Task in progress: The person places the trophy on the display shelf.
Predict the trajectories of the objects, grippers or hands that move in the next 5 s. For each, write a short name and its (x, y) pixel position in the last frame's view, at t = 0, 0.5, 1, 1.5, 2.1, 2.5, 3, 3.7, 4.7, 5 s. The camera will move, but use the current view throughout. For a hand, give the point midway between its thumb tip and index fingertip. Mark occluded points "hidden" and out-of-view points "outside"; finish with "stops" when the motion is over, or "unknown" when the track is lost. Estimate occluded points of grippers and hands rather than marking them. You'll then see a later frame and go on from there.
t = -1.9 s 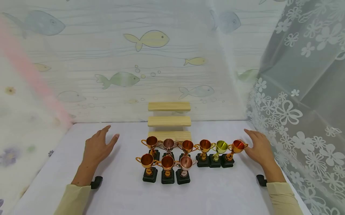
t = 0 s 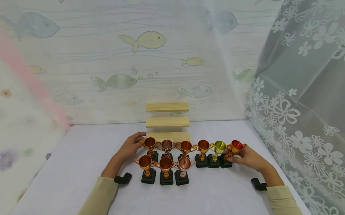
orange trophy with red interior: (231, 153) (232, 153) (235, 148) (232, 133) (212, 107) (192, 95) (171, 94) (157, 95) (151, 95) (151, 95)
right hand: (227, 155) (228, 154) (233, 149) (228, 134) (210, 110) (190, 98) (169, 96) (155, 97) (149, 96) (151, 97)

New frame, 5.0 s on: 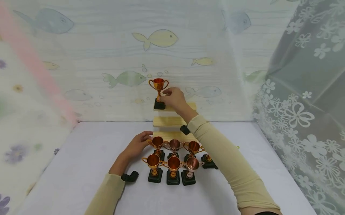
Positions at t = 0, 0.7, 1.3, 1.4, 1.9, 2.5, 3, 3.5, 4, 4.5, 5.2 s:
yellow-gold trophy: (228, 156) (228, 156) (228, 156) (228, 156) (228, 156) (226, 156) (227, 156) (232, 156) (236, 150) (236, 135) (220, 110)
right hand: (160, 96) (184, 110) (221, 124) (226, 127) (226, 147) (221, 155) (222, 155) (227, 155) (232, 151) (231, 136) (216, 113)

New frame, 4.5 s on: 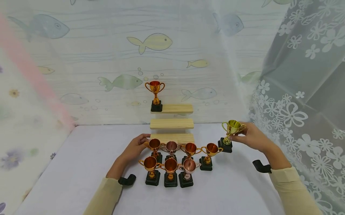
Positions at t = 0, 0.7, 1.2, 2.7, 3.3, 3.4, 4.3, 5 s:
yellow-gold trophy: (230, 135) (214, 111) (198, 100) (173, 96) stops
right hand: (227, 136) (212, 114) (196, 102) (170, 96) (169, 97) (168, 97) (189, 114) (212, 140)

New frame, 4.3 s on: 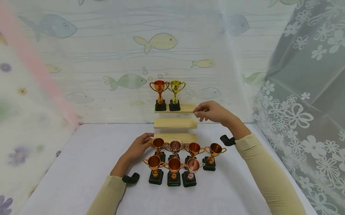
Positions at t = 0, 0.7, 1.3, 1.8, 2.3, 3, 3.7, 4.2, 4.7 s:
orange-bronze trophy: (212, 156) (212, 156) (213, 157) (213, 157) (215, 156) (217, 139) (206, 107) (196, 99) (192, 97)
right hand: (193, 114) (216, 140) (210, 156) (209, 156) (212, 156) (215, 140) (204, 108) (196, 101) (190, 97)

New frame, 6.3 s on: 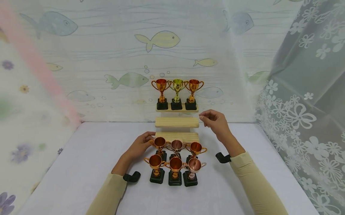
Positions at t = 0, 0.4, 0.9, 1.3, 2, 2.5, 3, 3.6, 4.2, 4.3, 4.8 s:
orange-bronze trophy: (195, 152) (195, 152) (195, 152) (195, 152) (195, 152) (196, 149) (194, 141) (185, 126) (176, 115) (174, 114) (169, 112)
right hand: (199, 116) (200, 136) (196, 153) (194, 156) (193, 155) (195, 150) (193, 141) (183, 126) (174, 116) (173, 115) (167, 112)

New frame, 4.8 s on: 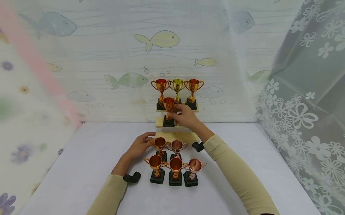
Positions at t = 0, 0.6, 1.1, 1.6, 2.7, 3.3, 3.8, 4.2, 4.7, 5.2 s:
pale rose-gold trophy: (192, 172) (192, 172) (192, 172) (192, 172) (192, 172) (192, 172) (193, 173) (193, 172) (193, 172) (197, 166)
right hand: (167, 113) (163, 111) (161, 112) (161, 112) (189, 133) (195, 162) (191, 174) (191, 174) (192, 173) (194, 165)

